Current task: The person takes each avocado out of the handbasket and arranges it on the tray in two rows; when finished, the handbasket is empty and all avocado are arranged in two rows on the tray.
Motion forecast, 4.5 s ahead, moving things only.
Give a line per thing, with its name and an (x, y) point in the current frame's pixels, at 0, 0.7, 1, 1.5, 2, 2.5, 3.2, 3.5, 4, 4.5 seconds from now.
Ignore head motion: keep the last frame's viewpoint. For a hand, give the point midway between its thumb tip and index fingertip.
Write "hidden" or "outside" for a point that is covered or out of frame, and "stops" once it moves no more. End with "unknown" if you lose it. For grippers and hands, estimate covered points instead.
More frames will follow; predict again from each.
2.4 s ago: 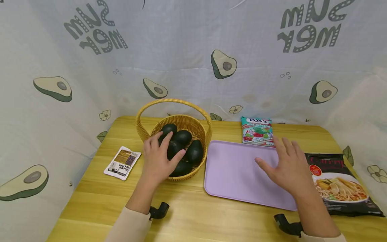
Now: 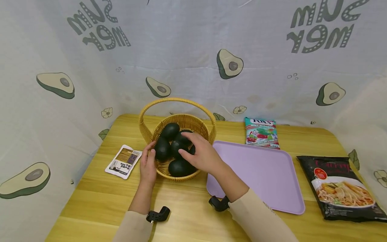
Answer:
dark green avocado: (179, 149) (180, 147) (180, 148) (180, 147) (178, 142) (185, 137) (217, 135) (229, 133) (228, 139) (221, 145)
right hand: (187, 143) (182, 145) (182, 148) (182, 146) (183, 140) (193, 135) (234, 130) (245, 126) (237, 135) (228, 142)

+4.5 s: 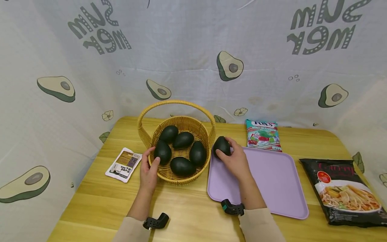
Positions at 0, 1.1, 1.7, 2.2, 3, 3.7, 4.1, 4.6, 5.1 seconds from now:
dark green avocado: (182, 166) (182, 166) (182, 166) (182, 166) (182, 166) (181, 166) (178, 164) (175, 169) (174, 168)
right hand: (229, 144) (228, 146) (228, 146) (232, 143) (210, 147) (182, 165) (179, 165) (177, 169) (176, 168)

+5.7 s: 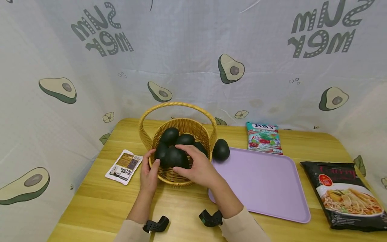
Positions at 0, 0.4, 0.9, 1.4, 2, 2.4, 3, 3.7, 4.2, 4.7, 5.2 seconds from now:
dark green avocado: (177, 159) (190, 154) (217, 151) (247, 151) (258, 155) (256, 156) stops
right hand: (181, 159) (195, 154) (223, 152) (254, 145) (266, 149) (264, 150) (262, 151) (263, 151) (263, 151) (267, 147) (252, 141)

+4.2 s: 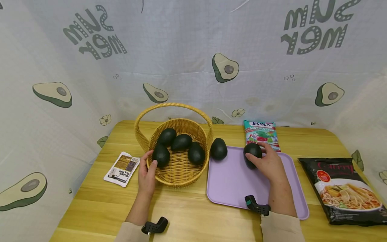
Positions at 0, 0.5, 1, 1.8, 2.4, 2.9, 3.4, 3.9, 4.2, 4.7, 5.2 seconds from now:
dark green avocado: (196, 153) (196, 153) (196, 153) (196, 153) (194, 153) (188, 155) (187, 158) (185, 163) (182, 165) (180, 165) (179, 160)
right hand: (261, 149) (264, 144) (248, 139) (213, 152) (192, 150) (186, 150) (187, 158) (185, 163) (183, 167) (179, 167) (181, 159)

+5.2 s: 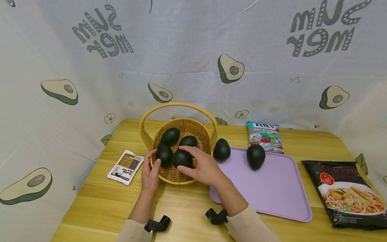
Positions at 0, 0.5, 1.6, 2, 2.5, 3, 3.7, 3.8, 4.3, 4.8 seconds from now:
dark green avocado: (183, 160) (194, 154) (218, 160) (233, 156) (261, 149) (286, 152) (294, 161) (293, 160) (289, 160) (290, 160)
right hand: (185, 159) (198, 155) (222, 153) (238, 148) (269, 144) (296, 146) (306, 155) (304, 155) (300, 154) (301, 155)

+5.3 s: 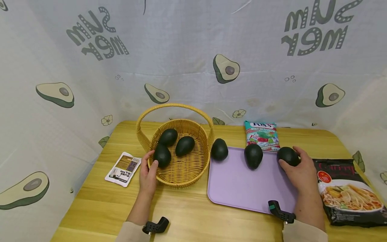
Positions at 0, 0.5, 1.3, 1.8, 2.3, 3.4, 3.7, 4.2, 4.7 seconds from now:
right hand: (298, 154) (297, 154) (297, 155) (304, 148) (298, 140) (217, 158) (202, 157) (190, 144) (190, 138)

